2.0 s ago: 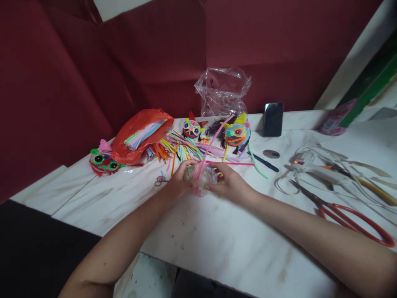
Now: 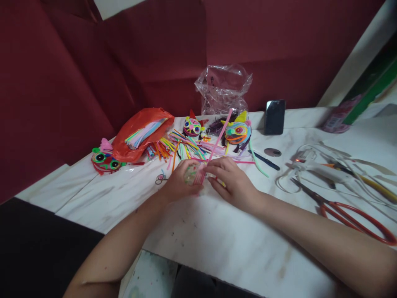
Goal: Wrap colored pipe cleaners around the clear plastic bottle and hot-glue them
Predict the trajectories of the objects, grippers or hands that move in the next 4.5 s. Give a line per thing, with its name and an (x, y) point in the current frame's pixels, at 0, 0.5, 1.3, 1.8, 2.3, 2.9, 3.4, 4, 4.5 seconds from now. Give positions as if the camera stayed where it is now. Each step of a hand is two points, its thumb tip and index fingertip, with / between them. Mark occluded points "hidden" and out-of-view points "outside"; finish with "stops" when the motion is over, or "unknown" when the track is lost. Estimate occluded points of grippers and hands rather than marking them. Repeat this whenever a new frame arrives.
clear plastic bottle wrapped with pink pipe cleaners: (197, 175) (198, 176) (198, 175) (193, 169) (200, 171) (199, 175) (207, 180) stops
white hot glue gun: (315, 169) (315, 169) (315, 169) (315, 169) (309, 158) (311, 146) (254, 193) (255, 195) (254, 196)
left hand: (204, 186)/(199, 165) (203, 189)/(201, 165) (205, 187)/(201, 165) (200, 173)/(194, 158) (201, 168)/(195, 157) (203, 172)/(198, 159) (209, 186)/(205, 165) (213, 191)/(207, 167) (212, 190)/(207, 167)
right hand: (211, 178)/(202, 173) (207, 179)/(208, 180) (212, 172)/(209, 171) (303, 108)/(299, 101) (313, 162)/(315, 160) (314, 155)/(302, 159) (263, 210)/(254, 213) (265, 212)/(257, 218) (265, 214)/(254, 214)

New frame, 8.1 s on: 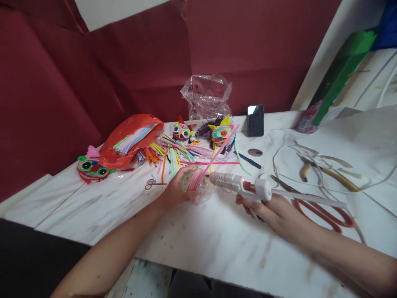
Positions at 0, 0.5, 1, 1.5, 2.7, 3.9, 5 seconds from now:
white hot glue gun: (240, 185) (240, 188) (241, 186) (239, 192) (241, 186) (238, 194) (276, 166)
right hand: (245, 200)/(241, 207) (245, 203)/(239, 210) (245, 200)/(241, 207) (245, 206)/(241, 212) (246, 199)/(244, 209) (244, 206)/(240, 216) (269, 167)/(277, 170)

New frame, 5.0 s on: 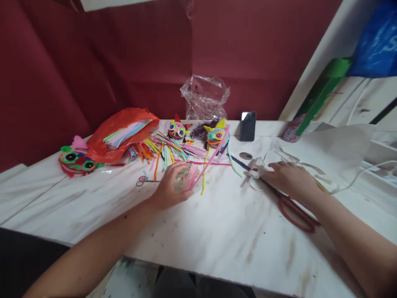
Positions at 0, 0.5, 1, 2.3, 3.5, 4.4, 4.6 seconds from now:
right hand: (259, 171)/(266, 173) (200, 183)/(200, 181) (197, 184)/(200, 185) stops

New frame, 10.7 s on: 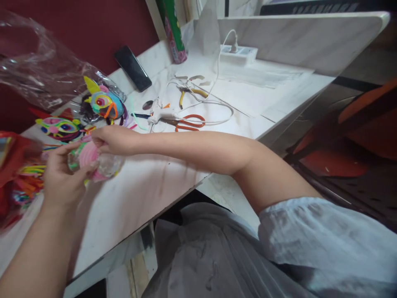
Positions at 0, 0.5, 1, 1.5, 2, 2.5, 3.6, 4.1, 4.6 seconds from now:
clear plastic bottle wrapped with pink pipe cleaners: (93, 158) (95, 163) (92, 167) (89, 172) (92, 174) (94, 173) (96, 168) (96, 167) (91, 169)
left hand: (99, 159)/(80, 145) (106, 168)/(82, 150) (103, 171)/(84, 155) (100, 178)/(82, 163) (103, 177)/(85, 162) (106, 179)/(89, 161) (108, 173)/(87, 162) (106, 174)/(90, 160) (103, 176)/(81, 159)
right hand: (101, 149)/(106, 143) (108, 156)/(110, 150) (107, 161)/(109, 159) (107, 163)/(110, 165) (108, 164)/(111, 167) (108, 165)/(109, 165) (109, 201)/(105, 213) unknown

